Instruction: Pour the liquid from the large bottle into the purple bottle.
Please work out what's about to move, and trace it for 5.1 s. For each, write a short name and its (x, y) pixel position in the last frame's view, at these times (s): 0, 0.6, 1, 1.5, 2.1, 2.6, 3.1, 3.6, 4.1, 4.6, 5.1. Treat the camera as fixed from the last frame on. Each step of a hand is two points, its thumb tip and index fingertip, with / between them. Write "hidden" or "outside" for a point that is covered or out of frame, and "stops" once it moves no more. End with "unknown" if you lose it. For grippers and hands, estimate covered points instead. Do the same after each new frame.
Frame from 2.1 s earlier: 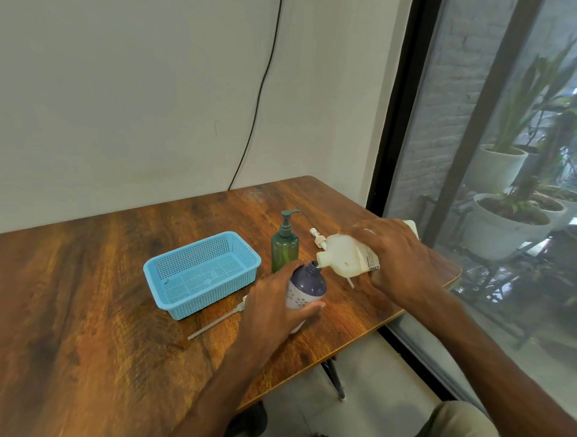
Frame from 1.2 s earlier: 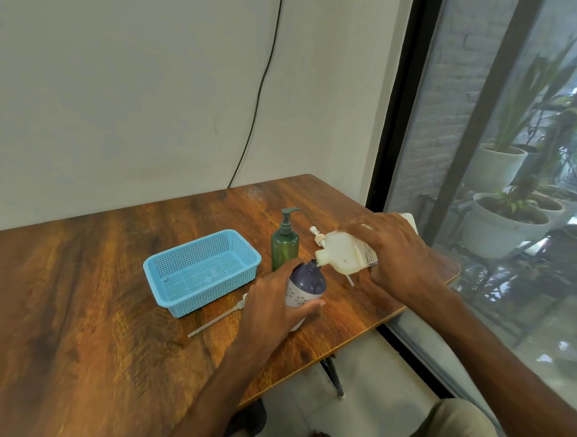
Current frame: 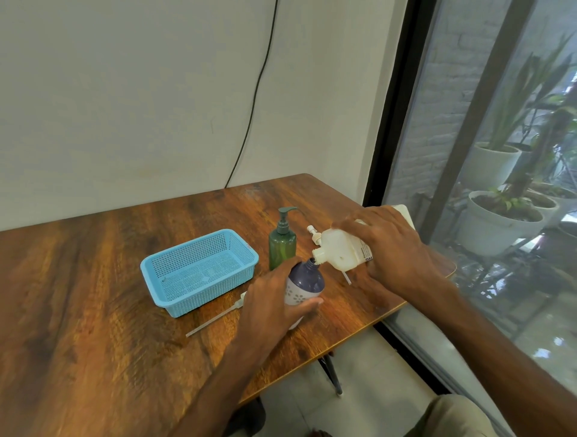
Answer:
large translucent white bottle: (355, 242) (355, 241) (354, 238) (353, 235) (349, 221) (338, 217) (333, 214) (330, 213) (332, 213) (328, 213) (339, 226)
right hand: (353, 265)/(336, 222) (350, 261)/(333, 222) (353, 260)/(332, 224) (351, 257)/(330, 224) (345, 251)/(320, 223) (342, 242)/(306, 215) (334, 235)/(304, 220) (333, 237)/(303, 219) (329, 235)/(302, 220) (330, 229)/(304, 218) (339, 244)/(311, 220)

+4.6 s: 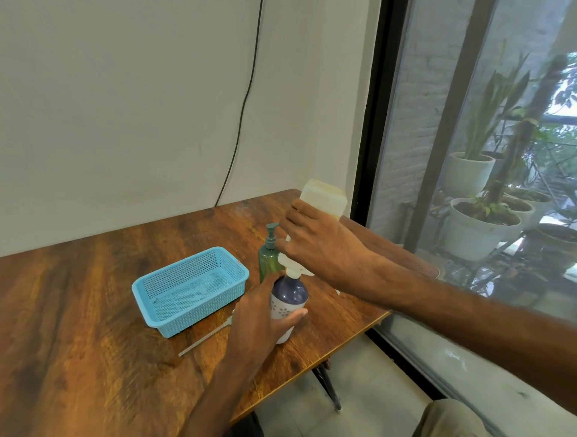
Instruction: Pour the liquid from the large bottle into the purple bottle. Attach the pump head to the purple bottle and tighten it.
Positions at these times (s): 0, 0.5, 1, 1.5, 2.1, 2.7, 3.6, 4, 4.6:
large translucent white bottle: (312, 226) (323, 238) (317, 261) (306, 270) stops
purple bottle with floral label: (288, 306) (286, 307) (273, 311) stops
white pump head with straight tube: (227, 323) (227, 323) (227, 323) (227, 323) (227, 323) (227, 323) (233, 319) (237, 289) (294, 216)
left hand: (308, 309)/(282, 271) (307, 309)/(281, 271) (293, 316)/(266, 280) (297, 312)/(268, 280) (297, 312)/(267, 278) (300, 312)/(268, 279) (222, 326)/(225, 325) (236, 310)/(235, 302) (297, 299)/(274, 264)
right hand: (316, 241)/(290, 232) (325, 255)/(297, 234) (306, 275)/(322, 244) (292, 287)/(312, 253) (312, 252)/(312, 247) (309, 258)/(310, 255) (311, 308)/(311, 299) (301, 301)/(302, 292) (295, 212)/(296, 200)

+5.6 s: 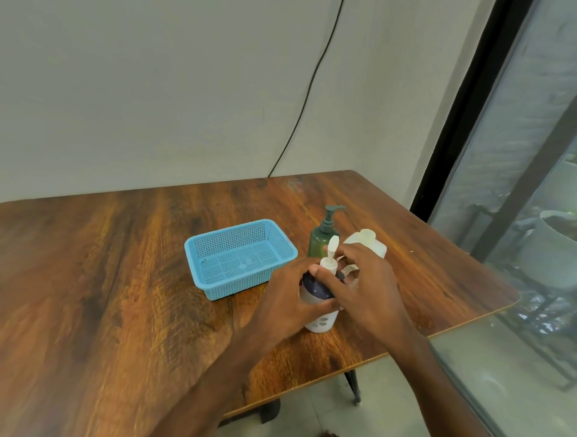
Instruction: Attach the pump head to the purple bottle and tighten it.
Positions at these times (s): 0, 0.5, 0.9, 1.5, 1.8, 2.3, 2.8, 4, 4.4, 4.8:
purple bottle with floral label: (320, 300) (321, 299) (321, 302) (322, 302) (322, 303) (322, 301) (322, 301) (284, 293) stops
white pump head with straight tube: (330, 258) (330, 261) (329, 262) (327, 263) (329, 261) (330, 262) (330, 262) (287, 254) stops
left hand: (345, 299)/(331, 262) (342, 303)/(330, 258) (347, 273)/(329, 250) (351, 269)/(334, 227) (333, 273)/(324, 246) (333, 274)/(332, 260) (339, 271)/(340, 264) (289, 265)/(279, 233) (373, 274)/(359, 243) (371, 270)/(352, 230)
right hand: (316, 268)/(328, 258) (317, 281)/(332, 255) (317, 296)/(328, 268) (318, 297)/(331, 272) (316, 295)/(334, 261) (315, 294)/(334, 261) (315, 294)/(334, 262) (294, 286)/(310, 257) (421, 249)/(412, 253) (369, 256)/(369, 249)

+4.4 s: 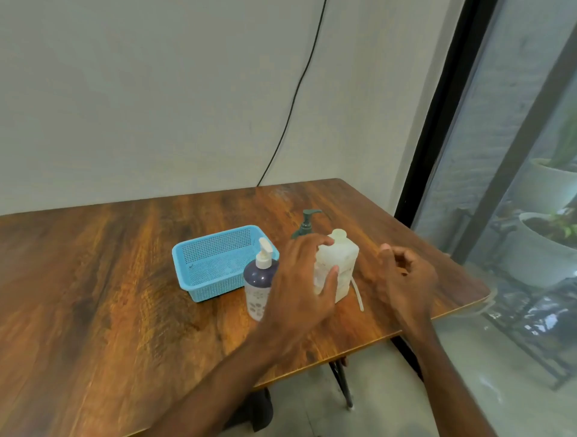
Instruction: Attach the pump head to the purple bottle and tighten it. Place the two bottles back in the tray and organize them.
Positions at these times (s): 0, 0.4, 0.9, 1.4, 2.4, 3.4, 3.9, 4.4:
purple bottle with floral label: (260, 290) (260, 290) (263, 287) (219, 253) (196, 244) (201, 241) stops
green pump bottle: (303, 231) (303, 231) (303, 231) (303, 231) (303, 231) (295, 246) (242, 208) (238, 230)
white pump head with straight tube: (264, 255) (264, 255) (263, 255) (218, 214) (194, 213) (198, 212) stops
left hand: (341, 268)/(327, 240) (344, 267)/(325, 230) (282, 296)/(244, 260) (240, 258)/(206, 229) (219, 242)/(183, 227) (221, 244)/(195, 228) stops
right hand: (388, 246)/(382, 251) (347, 256)/(347, 250) (325, 260)/(327, 253) (251, 282)/(252, 254) (237, 272)/(232, 258) (299, 234)/(303, 223) (249, 198)/(255, 187) (238, 221)/(249, 208)

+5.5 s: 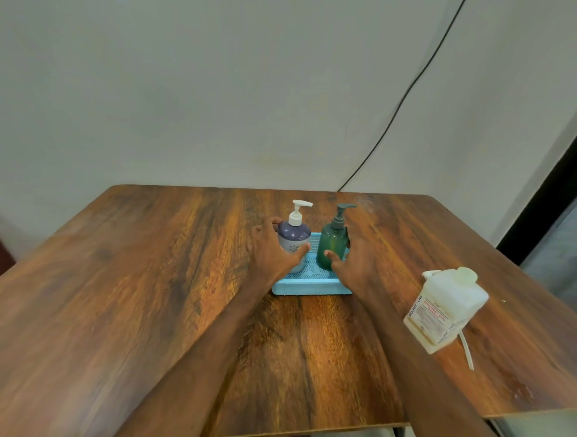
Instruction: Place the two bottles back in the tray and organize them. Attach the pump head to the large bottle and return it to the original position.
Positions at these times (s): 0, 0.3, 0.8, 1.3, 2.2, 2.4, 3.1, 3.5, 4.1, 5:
large translucent white bottle: (445, 309) (445, 309) (445, 309) (445, 309) (445, 309) (445, 309) (445, 309) (445, 309) (445, 309) (431, 300)
purple bottle with floral label: (294, 245) (291, 244) (290, 244) (288, 243) (293, 198) stops
green pump bottle: (333, 242) (333, 242) (336, 242) (336, 241) (329, 197) stops
blue plastic basket tray: (312, 266) (312, 266) (312, 266) (312, 266) (315, 261) (313, 247) (310, 213) stops
white pump head with straight tube: (297, 214) (294, 213) (291, 213) (290, 212) (295, 172) stops
white pump head with curved tube: (430, 275) (430, 275) (430, 275) (430, 275) (430, 275) (430, 275) (430, 275) (430, 275) (437, 283) (449, 295)
left hand: (311, 248)/(281, 223) (307, 248)/(279, 224) (305, 248)/(277, 224) (303, 247)/(277, 223) (302, 284)/(284, 248) (300, 266)/(278, 234) (298, 227)/(282, 204) (298, 230)/(285, 204) (463, 314)/(415, 256) (446, 303)/(430, 256)
right hand: (323, 255)/(338, 233) (325, 253)/(339, 237) (326, 253)/(341, 236) (325, 253)/(341, 234) (343, 282)/(347, 271) (339, 264)/(344, 258) (332, 227)/(337, 223) (330, 233)/(342, 213) (464, 233)/(460, 228) (440, 287)/(448, 288)

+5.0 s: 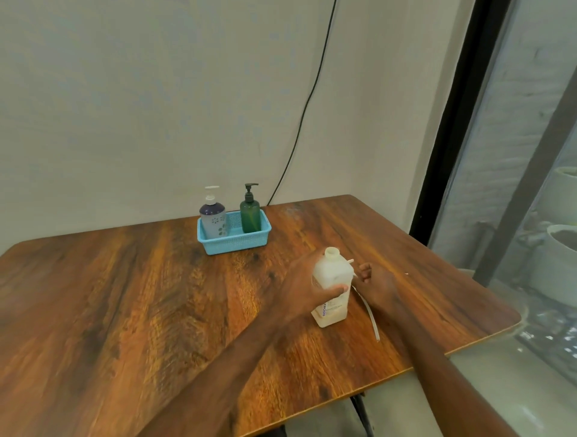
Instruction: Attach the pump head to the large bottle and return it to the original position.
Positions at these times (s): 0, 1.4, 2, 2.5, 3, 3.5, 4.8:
white pump head with curved tube: (355, 279) (331, 206) (334, 246) (333, 248) (340, 248) stops
left hand: (343, 287)/(327, 250) (344, 286)/(327, 250) (346, 291)/(335, 260) (343, 286)/(322, 238) (352, 262)/(339, 243) (352, 262)/(347, 238) (356, 262)/(341, 243)
right hand: (349, 275)/(357, 273) (331, 208)/(326, 202) (332, 252)/(332, 254) (319, 264)/(339, 246) (322, 285)/(331, 269) stops

